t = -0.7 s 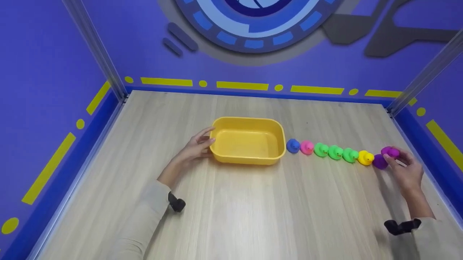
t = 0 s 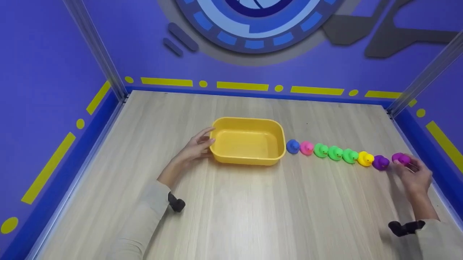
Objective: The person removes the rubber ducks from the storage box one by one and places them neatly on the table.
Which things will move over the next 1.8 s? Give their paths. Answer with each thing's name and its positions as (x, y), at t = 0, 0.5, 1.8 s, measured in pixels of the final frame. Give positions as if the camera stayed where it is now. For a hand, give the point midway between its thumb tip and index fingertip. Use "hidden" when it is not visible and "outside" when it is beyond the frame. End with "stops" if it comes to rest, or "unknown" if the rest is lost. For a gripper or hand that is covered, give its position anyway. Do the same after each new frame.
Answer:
purple rubber duck: (401, 159) (399, 165) (396, 167)
right hand: (396, 160) (399, 167) (403, 167)

